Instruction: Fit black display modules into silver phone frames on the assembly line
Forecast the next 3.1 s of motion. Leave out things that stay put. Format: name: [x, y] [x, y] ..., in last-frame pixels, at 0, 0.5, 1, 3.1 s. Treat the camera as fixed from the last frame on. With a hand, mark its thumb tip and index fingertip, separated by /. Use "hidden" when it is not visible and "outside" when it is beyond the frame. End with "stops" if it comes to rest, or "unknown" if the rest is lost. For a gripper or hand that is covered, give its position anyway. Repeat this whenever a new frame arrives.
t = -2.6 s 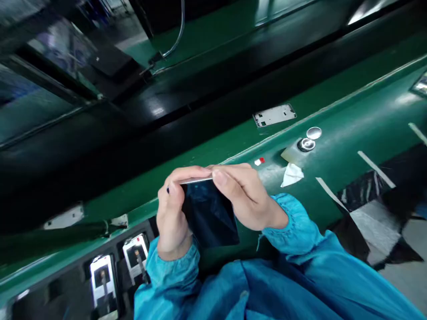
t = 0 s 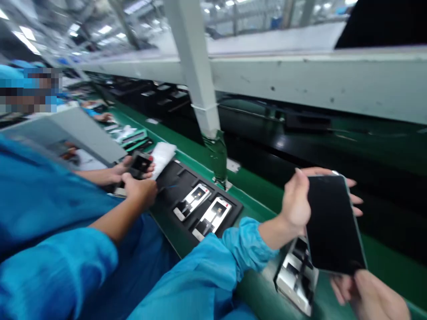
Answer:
assembled phone with black screen: [334, 224] [353, 251] [377, 285] outside

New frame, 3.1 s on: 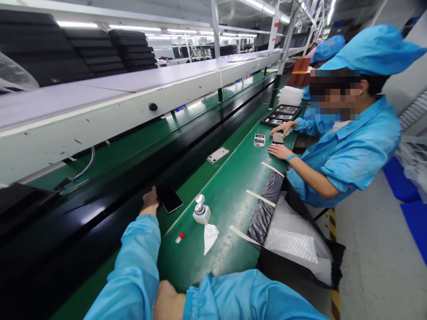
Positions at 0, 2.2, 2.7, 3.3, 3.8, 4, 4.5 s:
assembled phone with black screen: [169, 198] [176, 193] stops
silver phone frame: hidden [87, 319] [152, 301] [161, 274] [132, 290] [130, 291] outside
black display module: hidden [123, 276] [104, 283] [106, 295] outside [34, 306] [148, 279]
left hand: [166, 177]/[163, 179] outside/[75, 271] outside/[116, 275] outside/[98, 296] outside/[36, 302] outside/[47, 291] unknown
right hand: [130, 275]/[124, 266] [129, 276]/[132, 260] [115, 284]/[123, 249] [121, 267]/[138, 258] [183, 237]/[193, 239] [179, 241]/[189, 236] [146, 292]/[136, 293]

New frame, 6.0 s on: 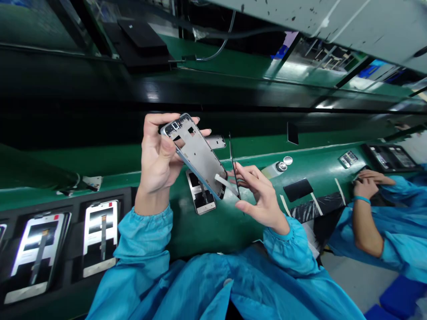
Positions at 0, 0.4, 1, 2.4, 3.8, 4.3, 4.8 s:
silver phone frame: [195, 157] hidden hidden [269, 188] [273, 144] [293, 119] [292, 125]
black display module: [234, 169] [224, 161] hidden [269, 188] [273, 144] [293, 119] [292, 125]
black display module: [298, 189] [298, 189] [298, 189] [298, 189] [298, 189] [298, 189] [286, 186]
right hand: [231, 203]/[233, 161] [214, 191]/[222, 148] [209, 193]/[216, 158] [252, 151]/[245, 176] [216, 188]/[208, 200] [298, 172]/[288, 177] [292, 179]/[303, 183]

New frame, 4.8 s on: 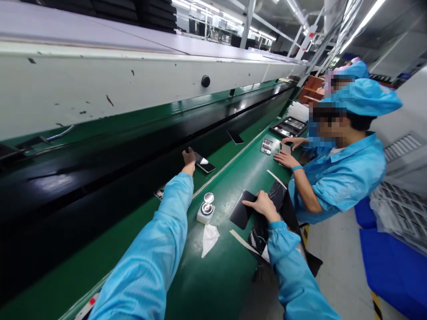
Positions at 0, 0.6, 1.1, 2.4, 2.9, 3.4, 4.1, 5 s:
silver phone frame: [202, 163] [207, 173] stops
black display module: [202, 163] [207, 173] stops
silver phone frame: [161, 193] [185, 182] hidden outside [167, 267] [98, 304] outside outside
black display module: [244, 209] [246, 210] [244, 249] [145, 258] [153, 259] [12, 268] [83, 277] [164, 318]
left hand: [195, 143]/[191, 144] [183, 195]/[171, 180] unknown
right hand: [243, 201]/[254, 197] [251, 195]/[258, 199] [259, 200]/[241, 213] [156, 250]/[163, 229] [161, 253]/[169, 245] [182, 233]/[187, 236] [124, 285]/[104, 293] outside/[157, 307]

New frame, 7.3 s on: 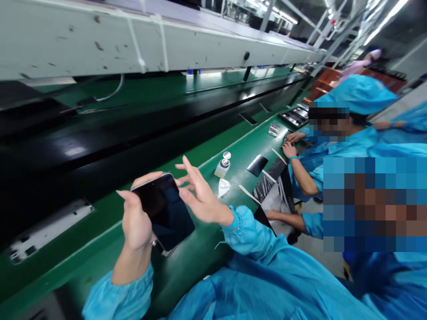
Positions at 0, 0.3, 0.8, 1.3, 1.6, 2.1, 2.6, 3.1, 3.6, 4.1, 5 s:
silver phone frame: [165, 212] [178, 223] [179, 226] [140, 226] [154, 229] [171, 240] [154, 225] [133, 214] [128, 216] [182, 212] [221, 137]
black display module: [165, 212] [178, 223] [179, 226] [140, 226] [154, 229] [171, 240] [154, 225] [133, 214] [128, 216] [182, 212] [221, 137]
left hand: [120, 185]/[160, 176] [149, 192]/[182, 189] [160, 189]/[186, 190] [55, 196]/[111, 186] [76, 224]/[109, 195] [74, 267]/[102, 228] [64, 218]/[95, 196] [16, 223]/[70, 193] [14, 223]/[90, 180] [167, 173]/[190, 178] [190, 123]/[193, 127]
right hand: [172, 194]/[168, 166] [185, 179]/[186, 201] [183, 179]/[189, 203] [188, 248]/[192, 259] [192, 259]/[203, 263] [194, 285]/[201, 277] [180, 278]/[187, 286] [150, 279]/[164, 294] [178, 223]/[202, 240] [195, 181]/[194, 198] [252, 163]/[264, 164]

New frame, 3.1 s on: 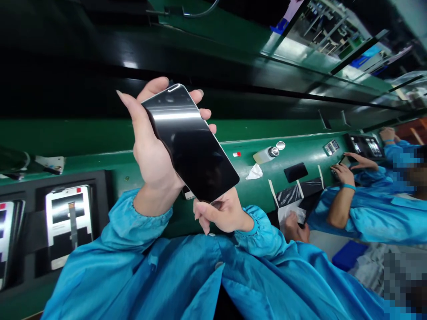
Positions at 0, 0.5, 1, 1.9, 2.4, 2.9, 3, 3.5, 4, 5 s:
silver phone frame: [191, 144] [192, 144] [253, 171] [320, 117] [279, 113] [275, 114] stops
black display module: [191, 144] [192, 144] [253, 171] [320, 117] [279, 113] [275, 114] stops
black display module: [296, 172] [296, 172] [296, 172] [294, 167] [294, 167] [302, 168] [304, 169] [270, 142] [238, 135] [211, 120]
left hand: [119, 86]/[170, 85] [113, 85]/[178, 86] [243, 124]/[250, 143] [262, 86]/[259, 93] [250, 95]/[243, 92] [248, 93]/[241, 89] [250, 94]/[243, 91] [241, 103]/[250, 113] [239, 142]/[241, 124] [219, 104]/[215, 111]
right hand: [193, 208]/[192, 225] [234, 178]/[236, 205] [260, 149]/[238, 163] [290, 164]/[299, 172] [294, 164]/[294, 167] unknown

